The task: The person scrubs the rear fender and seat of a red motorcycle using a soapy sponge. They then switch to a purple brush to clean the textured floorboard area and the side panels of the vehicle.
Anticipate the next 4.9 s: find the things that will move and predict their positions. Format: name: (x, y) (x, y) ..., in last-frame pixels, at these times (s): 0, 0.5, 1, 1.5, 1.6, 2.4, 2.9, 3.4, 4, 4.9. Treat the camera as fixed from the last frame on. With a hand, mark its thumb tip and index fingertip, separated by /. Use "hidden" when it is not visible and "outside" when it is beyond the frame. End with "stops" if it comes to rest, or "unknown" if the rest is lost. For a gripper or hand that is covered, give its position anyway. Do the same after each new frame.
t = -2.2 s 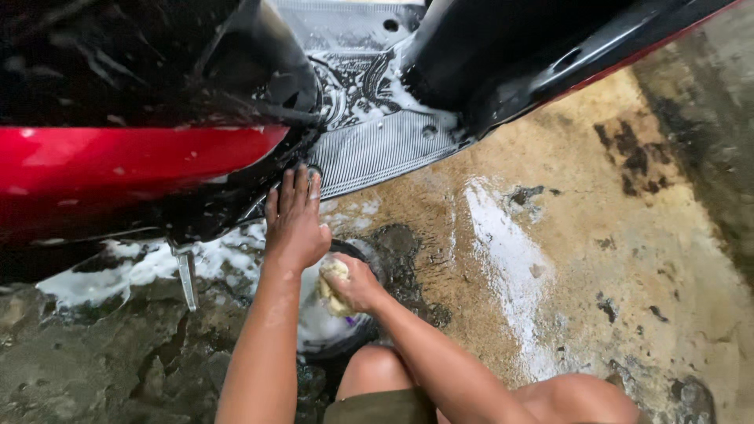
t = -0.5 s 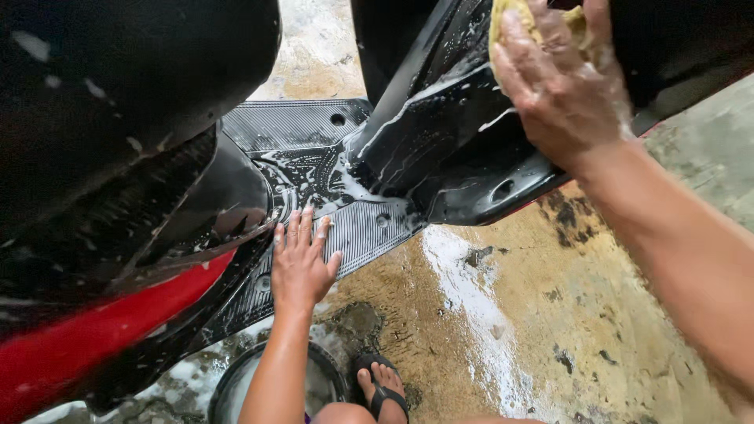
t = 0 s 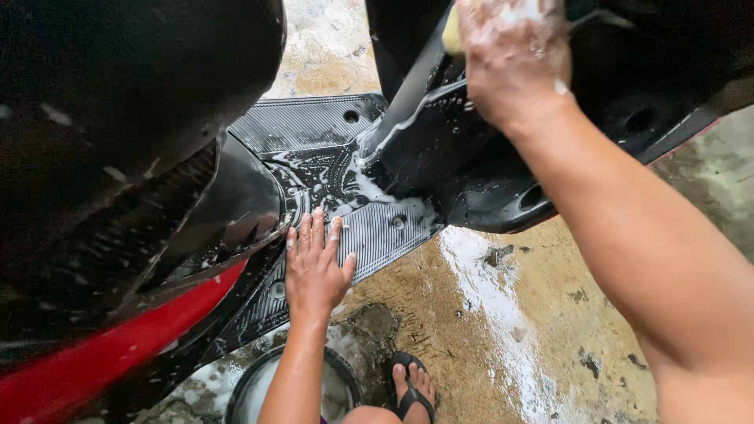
yellow soapy sponge: (455, 29) (499, 0) outside (492, 24) outside outside outside outside (472, 104) (414, 35)
left hand: (355, 256)/(337, 216) (355, 254)/(337, 216) (343, 276)/(328, 236) (340, 273)/(326, 235) (340, 273)/(326, 236) (340, 270)/(327, 235) (339, 271)/(326, 234) (364, 255)/(331, 218) (370, 241)/(363, 202) (445, 161)/(405, 121)

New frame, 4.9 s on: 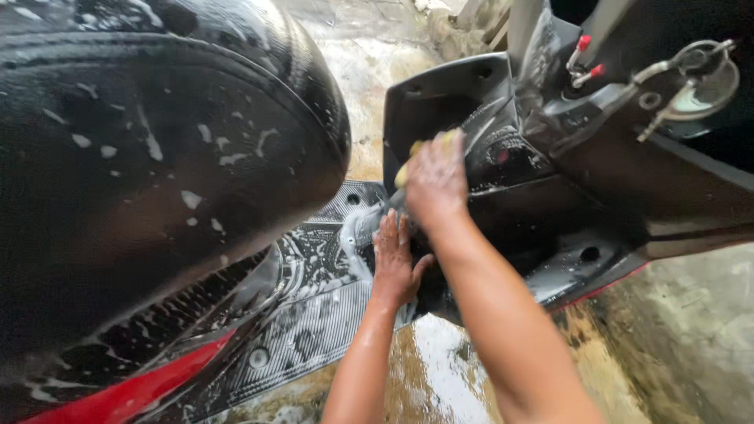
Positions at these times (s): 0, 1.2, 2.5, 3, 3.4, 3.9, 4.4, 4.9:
yellow soapy sponge: (421, 155) hidden (509, 258) (535, 279) (605, 203) (577, 200) (546, 234) (491, 271)
left hand: (432, 259)/(403, 219) (401, 296)/(385, 256) (486, 328)/(482, 288) (502, 329)/(493, 303) (502, 330)/(506, 291) (500, 327)/(497, 290) (489, 334)/(480, 306) (410, 342)/(404, 296)
right hand: (418, 175)/(420, 158) (368, 205)/(371, 207) (510, 285)/(513, 278) (536, 298)/(526, 280) (621, 244)/(584, 228) (586, 249)/(565, 229) (540, 248)/(545, 251) (500, 268)/(503, 270)

